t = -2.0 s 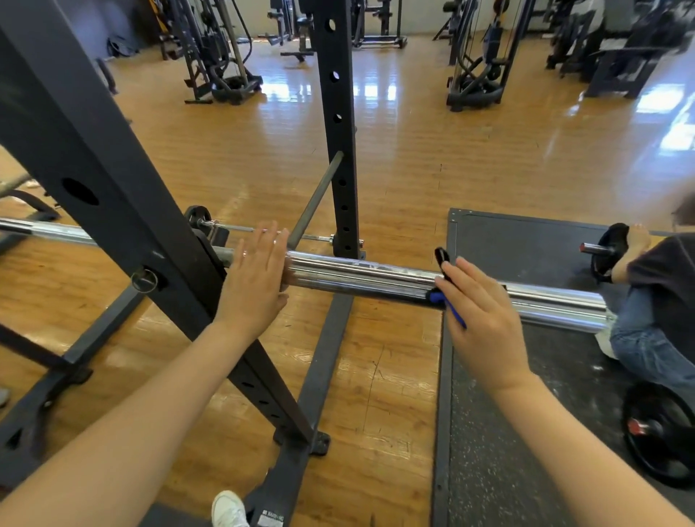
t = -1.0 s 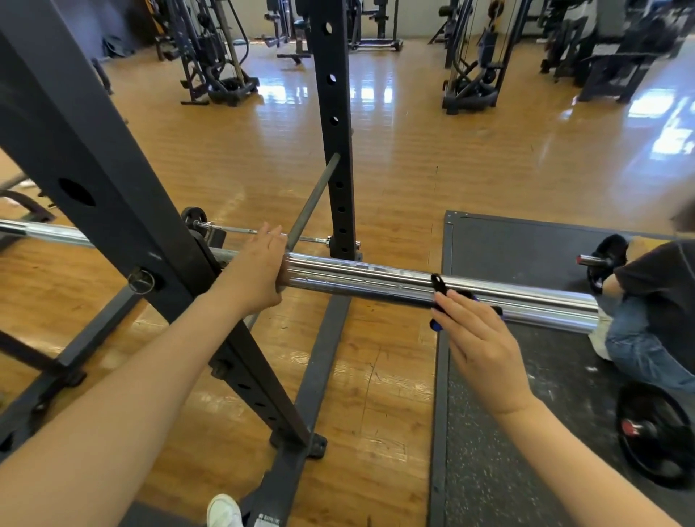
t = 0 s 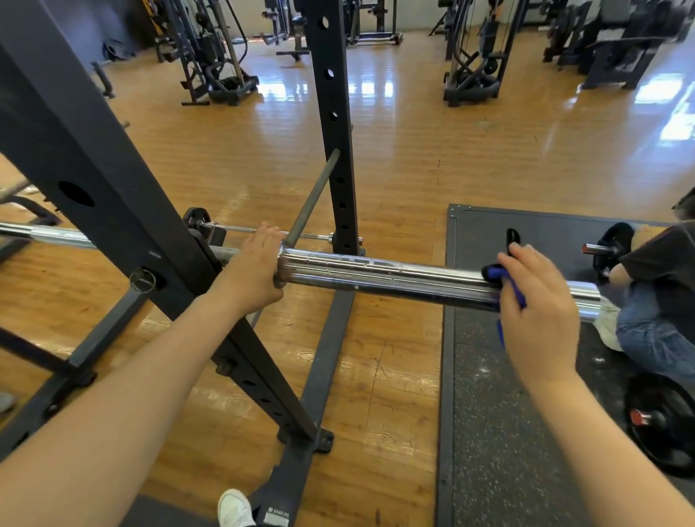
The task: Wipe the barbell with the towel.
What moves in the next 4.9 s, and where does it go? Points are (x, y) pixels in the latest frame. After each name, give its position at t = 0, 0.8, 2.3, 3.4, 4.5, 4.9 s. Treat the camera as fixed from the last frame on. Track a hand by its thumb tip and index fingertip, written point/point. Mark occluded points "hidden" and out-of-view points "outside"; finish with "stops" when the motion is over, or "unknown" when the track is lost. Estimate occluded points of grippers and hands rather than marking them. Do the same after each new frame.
blue and black towel: (504, 277) (416, 282) (404, 284) (390, 276) (395, 263) (400, 276)
chrome barbell: (345, 273) (345, 272) (341, 271) (331, 271) stops
left hand: (282, 285)/(285, 233) (278, 291)/(278, 239) (281, 280)/(291, 219) (279, 282)/(283, 206) (285, 285)/(282, 215) (280, 282)/(285, 219)
right hand: (508, 276)/(504, 255) (426, 285)/(417, 268) (409, 285)/(404, 266) (393, 275)/(393, 258) (398, 261)/(398, 248) (403, 268)/(404, 256)

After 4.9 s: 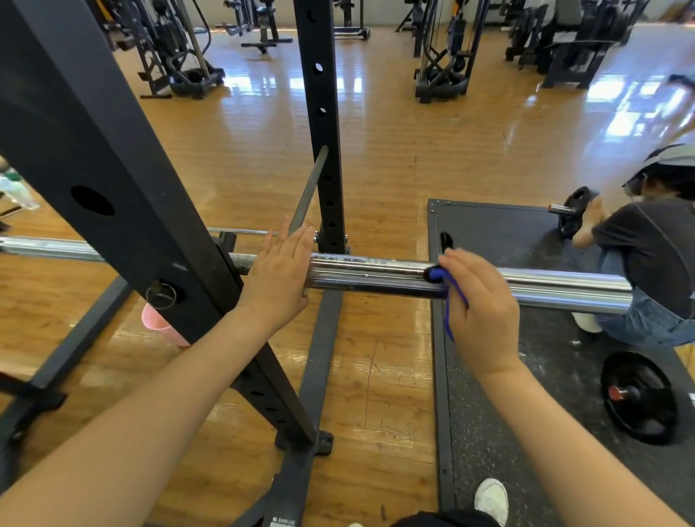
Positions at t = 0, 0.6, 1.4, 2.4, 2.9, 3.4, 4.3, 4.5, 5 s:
blue and black towel: (443, 277) (431, 277) (509, 280) (439, 294) (437, 297) (429, 285) (421, 299) (424, 295) (425, 274)
left hand: (304, 288)/(309, 221) (308, 295)/(316, 221) (309, 293)/(319, 216) (312, 297)/(308, 208) (298, 286)/(308, 216) (303, 289)/(316, 201) (310, 286)/(312, 216) (308, 291)/(314, 218) (310, 285)/(309, 210)
right hand: (449, 269)/(444, 256) (440, 274)/(433, 261) (526, 279)/(518, 261) (452, 295)/(436, 282) (449, 300)/(442, 276) (439, 285)/(434, 265) (431, 299)/(423, 280) (432, 291)/(427, 271) (433, 269)/(429, 252)

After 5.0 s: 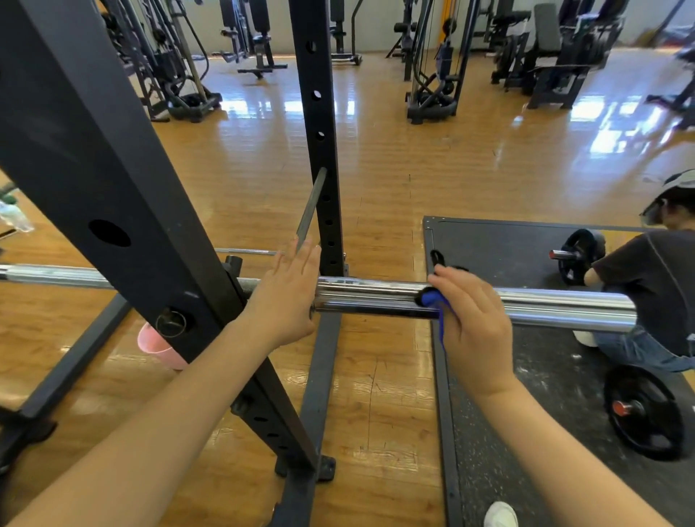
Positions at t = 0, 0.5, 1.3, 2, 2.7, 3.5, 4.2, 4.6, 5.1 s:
blue and black towel: (433, 297) (414, 343) (426, 313) (512, 307) (430, 302) (425, 292) (429, 312) (430, 292) (423, 352)
left hand: (317, 308)/(316, 235) (321, 315)/(324, 243) (316, 323)/(324, 248) (318, 324)/(324, 248) (318, 318)/(324, 236) (314, 322)/(334, 239) (324, 316)/(320, 238) (331, 310)/(322, 231) (325, 316)/(317, 243)
right hand: (442, 292)/(436, 275) (423, 338)/(413, 321) (440, 311)/(431, 288) (525, 315)/(513, 287) (437, 301)/(424, 287) (432, 293)/(425, 278) (437, 311)/(429, 294) (435, 297)/(425, 276) (438, 353)/(424, 326)

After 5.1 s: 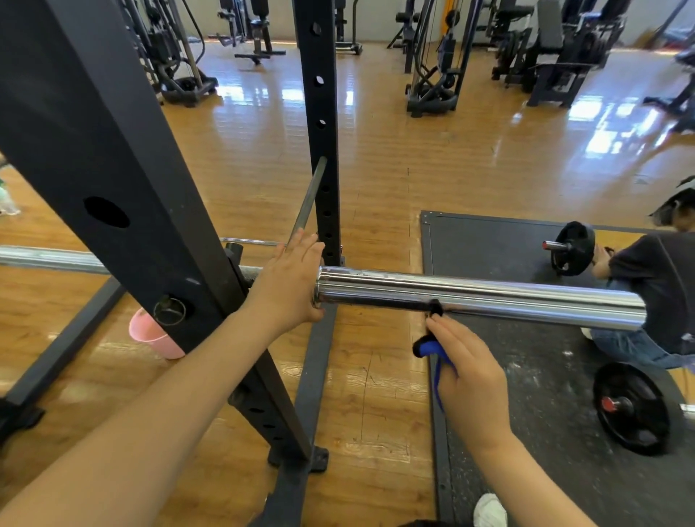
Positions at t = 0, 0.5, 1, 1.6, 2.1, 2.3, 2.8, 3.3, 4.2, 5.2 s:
blue and black towel: (431, 347) (467, 307) (475, 315) (447, 299) (415, 358) (401, 294) (394, 351) (384, 353) (378, 271) (445, 309)
left hand: (329, 307)/(322, 232) (326, 310)/(323, 235) (325, 308)/(322, 239) (305, 322)/(304, 249) (315, 301)/(320, 237) (317, 313)/(330, 247) (306, 320)/(307, 252) (315, 295)/(324, 226) (318, 307)/(326, 231) (318, 317)/(335, 242)
right hand: (446, 347)/(432, 319) (482, 309)/(478, 280) (487, 316)/(480, 287) (461, 307)/(451, 277) (430, 358)/(413, 326) (416, 295)/(404, 265) (409, 341)/(390, 320) (399, 340)/(381, 322) (388, 278)/(381, 253) (459, 306)/(450, 284)

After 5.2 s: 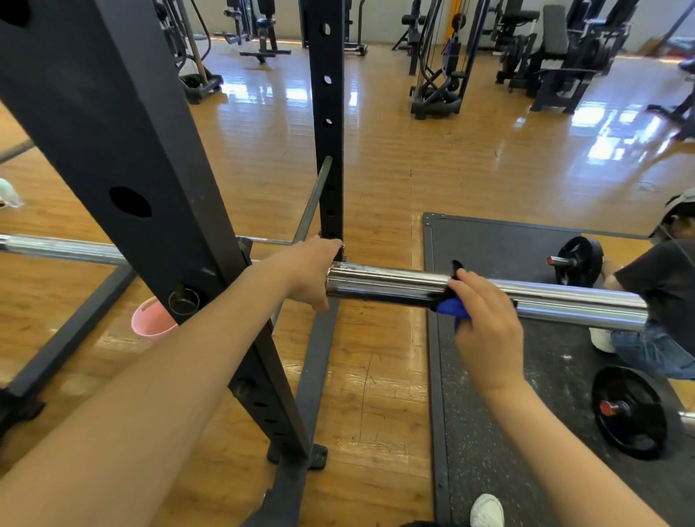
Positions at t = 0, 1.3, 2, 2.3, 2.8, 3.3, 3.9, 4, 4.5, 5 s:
blue and black towel: (452, 305) (447, 304) (488, 307) (393, 297) (433, 272) (399, 290) (382, 322) (371, 269) (377, 310) (357, 297)
chrome barbell: (376, 285) (377, 284) (377, 285) (370, 283) (374, 283) (371, 284) (367, 281) (358, 280) (373, 282) (385, 280)
left hand: (326, 311)/(343, 239) (327, 305)/(342, 224) (328, 306)/(343, 223) (328, 306)/(343, 224) (326, 305)/(340, 224) (318, 325)/(322, 247) (326, 303)/(338, 226) (327, 305)/(339, 225) (314, 304)/(323, 237) (324, 290)/(328, 224)
right hand: (465, 303)/(457, 281) (457, 304)/(450, 283) (499, 315)/(502, 283) (400, 312)/(393, 271) (437, 277)/(438, 251) (410, 299)/(403, 279) (386, 303)/(374, 287) (374, 260)/(370, 244) (388, 313)/(377, 299) (363, 310)/(355, 291)

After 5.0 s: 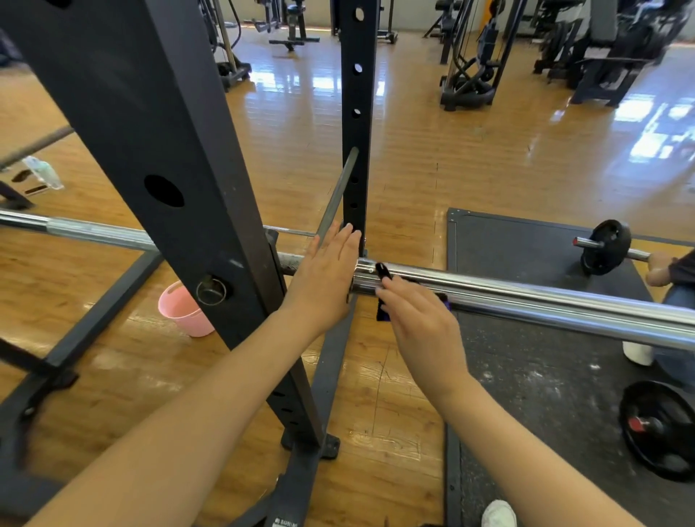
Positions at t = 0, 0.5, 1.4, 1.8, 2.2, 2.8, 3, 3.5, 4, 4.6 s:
blue and black towel: (383, 297) (374, 280) (378, 308) (358, 278) (462, 297) (411, 295) (475, 308) (370, 286) (386, 288) (358, 279)
chrome barbell: (413, 280) (448, 290) (404, 279) (434, 289) (403, 284) (389, 280) (402, 283) (434, 288) (446, 289) (431, 288)
left hand: (348, 286)/(357, 220) (349, 286)/(355, 220) (351, 289)/(358, 220) (355, 286)/(358, 221) (352, 289)/(356, 220) (350, 293)/(356, 224) (350, 294)/(354, 223) (348, 292)/(356, 224) (348, 302)/(369, 243) (343, 299)/(346, 238)
right hand: (389, 310)/(382, 290) (376, 292)/(368, 271) (390, 310)/(371, 291) (365, 293)/(360, 252) (463, 303)/(460, 272) (416, 307)/(412, 268) (486, 319)/(484, 279) (378, 293)/(365, 263) (397, 293)/(383, 267) (367, 286)/(357, 268)

